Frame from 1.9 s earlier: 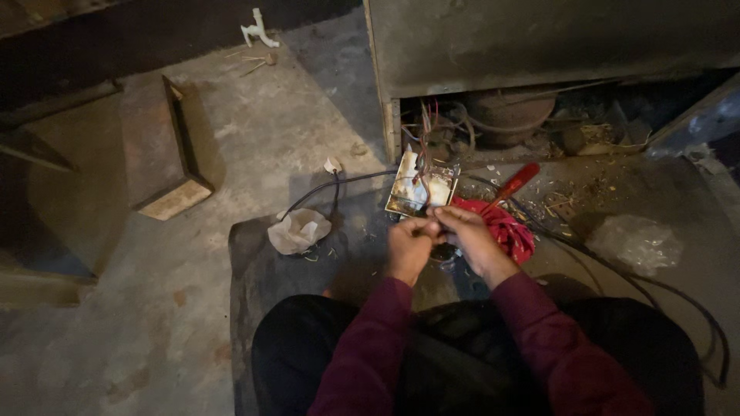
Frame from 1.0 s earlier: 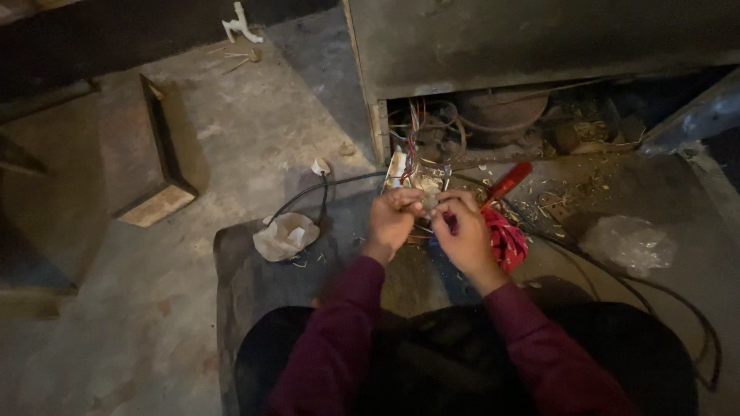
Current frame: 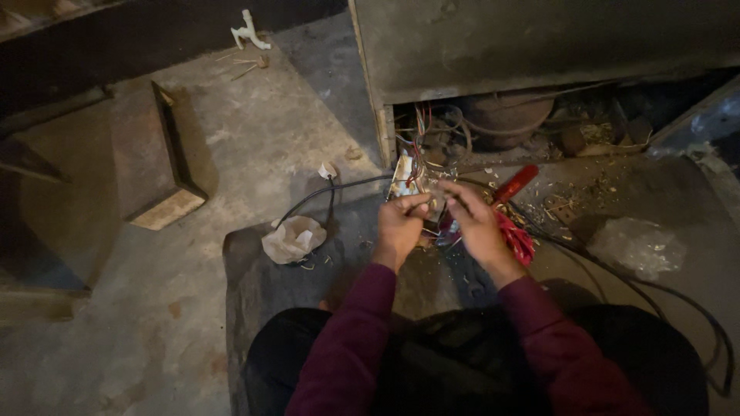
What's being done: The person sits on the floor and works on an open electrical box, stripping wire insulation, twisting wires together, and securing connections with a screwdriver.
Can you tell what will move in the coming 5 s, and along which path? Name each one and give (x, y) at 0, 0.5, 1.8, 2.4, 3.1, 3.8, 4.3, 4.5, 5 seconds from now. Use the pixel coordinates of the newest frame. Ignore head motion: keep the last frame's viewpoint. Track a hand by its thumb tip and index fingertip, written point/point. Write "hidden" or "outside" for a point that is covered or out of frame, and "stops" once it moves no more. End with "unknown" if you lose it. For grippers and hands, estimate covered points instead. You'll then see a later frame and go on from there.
bundle of coloured electrical wires: (425, 199) (419, 188) stops
left hand: (425, 208)/(430, 197) (426, 203)/(429, 194) (417, 192)/(418, 185) (421, 201)/(422, 190) (426, 209)/(426, 187) (428, 203)/(415, 179) (427, 210)/(426, 192) (428, 209)/(424, 193) (423, 191)/(425, 188)
right hand: (450, 203)/(442, 186) (428, 203)/(417, 183) (427, 196)/(429, 193) (427, 196)/(423, 180) (434, 189)/(431, 183) (433, 191)/(428, 190) (432, 197)/(426, 193) (433, 200)/(429, 190) (436, 192)/(432, 182)

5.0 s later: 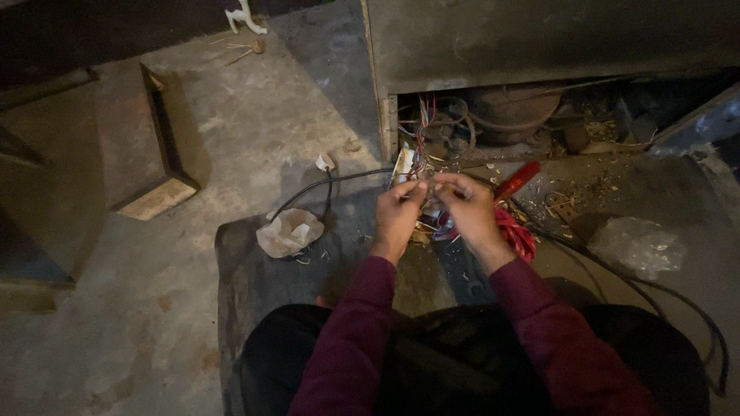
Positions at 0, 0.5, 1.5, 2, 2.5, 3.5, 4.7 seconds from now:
left hand: (425, 184)/(426, 181) (424, 181)/(427, 184) (428, 190)/(430, 186) (427, 190)/(427, 188) (426, 193)/(425, 189) (427, 192)/(430, 193) (432, 198)/(433, 191)
right hand: (438, 185)/(434, 175) (442, 195)/(435, 182) (437, 194)/(433, 183) (439, 195)/(433, 185) (439, 194)/(434, 190) (435, 219)/(435, 196) (439, 199)/(438, 192)

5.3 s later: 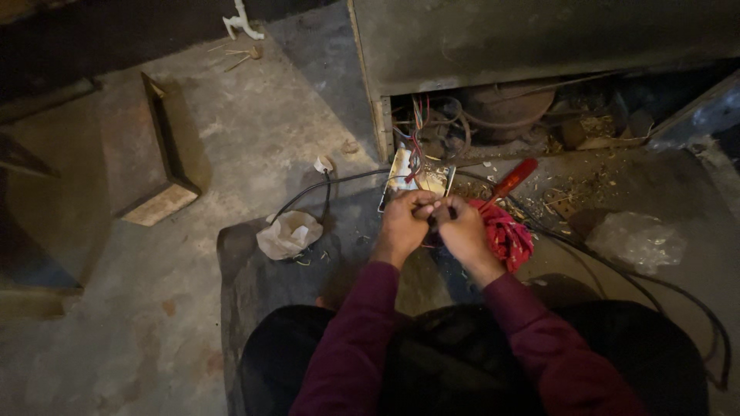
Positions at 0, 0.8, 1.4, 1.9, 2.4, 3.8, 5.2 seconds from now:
left hand: (429, 210)/(431, 196) (424, 198)/(427, 191) (428, 199)/(431, 198) (427, 222)/(433, 203) (433, 229)/(436, 223) (435, 227)/(437, 216) (426, 213)/(422, 208)
right hand: (439, 205)/(436, 208) (437, 209)/(424, 215) (435, 210)/(434, 213) (435, 212)/(429, 214) (434, 232)/(430, 228) (449, 219)/(443, 214) (429, 212)/(439, 174)

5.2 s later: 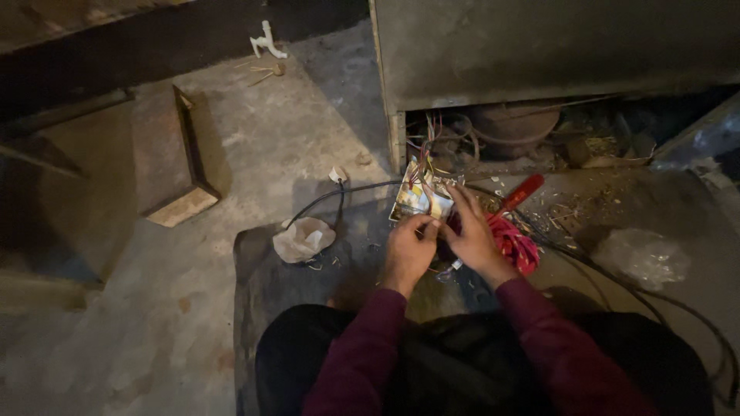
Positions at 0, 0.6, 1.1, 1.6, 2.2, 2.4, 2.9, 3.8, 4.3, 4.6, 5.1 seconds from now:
left hand: (436, 222)/(432, 218) (426, 217)/(426, 216) (426, 221)/(424, 219) (420, 225)/(420, 220) (423, 221)/(421, 215) (426, 223)/(423, 215) (431, 216)/(428, 207) (443, 220)/(428, 187) (440, 218)/(428, 185) (441, 219)/(430, 186) (444, 223)/(433, 188)
right hand: (439, 222)/(449, 185) (435, 229)/(431, 207) (436, 220)/(429, 204) (439, 216)/(435, 201) (438, 219)/(436, 205) (441, 215)/(437, 206) (448, 214)/(442, 211) (447, 216)/(442, 212) (445, 219)/(445, 208) (446, 217)/(444, 207) (448, 218)/(451, 212)

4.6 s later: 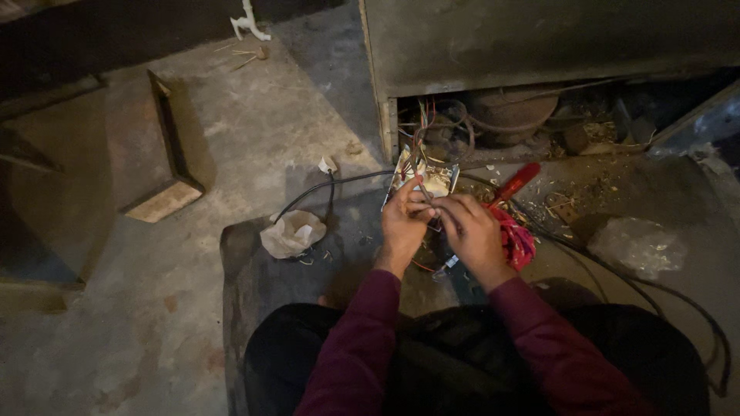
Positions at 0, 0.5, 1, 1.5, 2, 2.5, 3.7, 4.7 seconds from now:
left hand: (434, 212)/(423, 177) (437, 215)/(425, 179) (434, 219)/(433, 180) (431, 216)/(434, 181) (429, 211)/(423, 174) (433, 207)/(422, 172) (423, 199)/(430, 193) (422, 210)/(434, 202)
right hand: (439, 211)/(437, 200) (441, 211)/(444, 205) (446, 211)/(432, 216) (445, 213)/(449, 223) (440, 209)/(438, 214) (441, 208)/(443, 201) (443, 207)/(438, 202) (446, 203)/(447, 194)

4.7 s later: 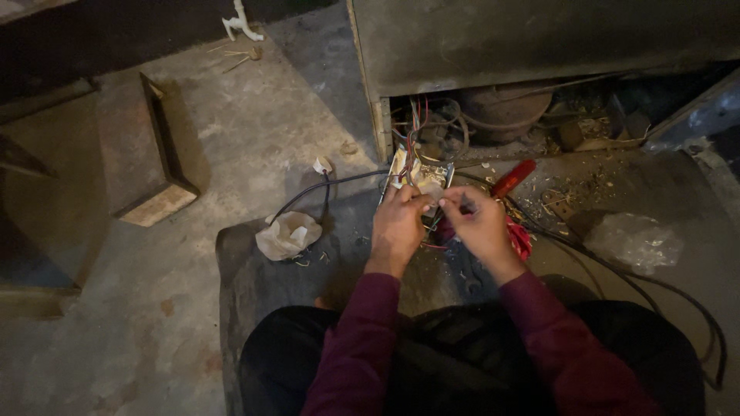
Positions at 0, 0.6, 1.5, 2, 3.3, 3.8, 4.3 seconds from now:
left hand: (419, 209)/(431, 201) (424, 197)/(426, 192) (422, 204)/(426, 198) (422, 198)/(425, 196) (422, 200)/(422, 197) (423, 198)/(422, 195) (428, 197)/(428, 194)

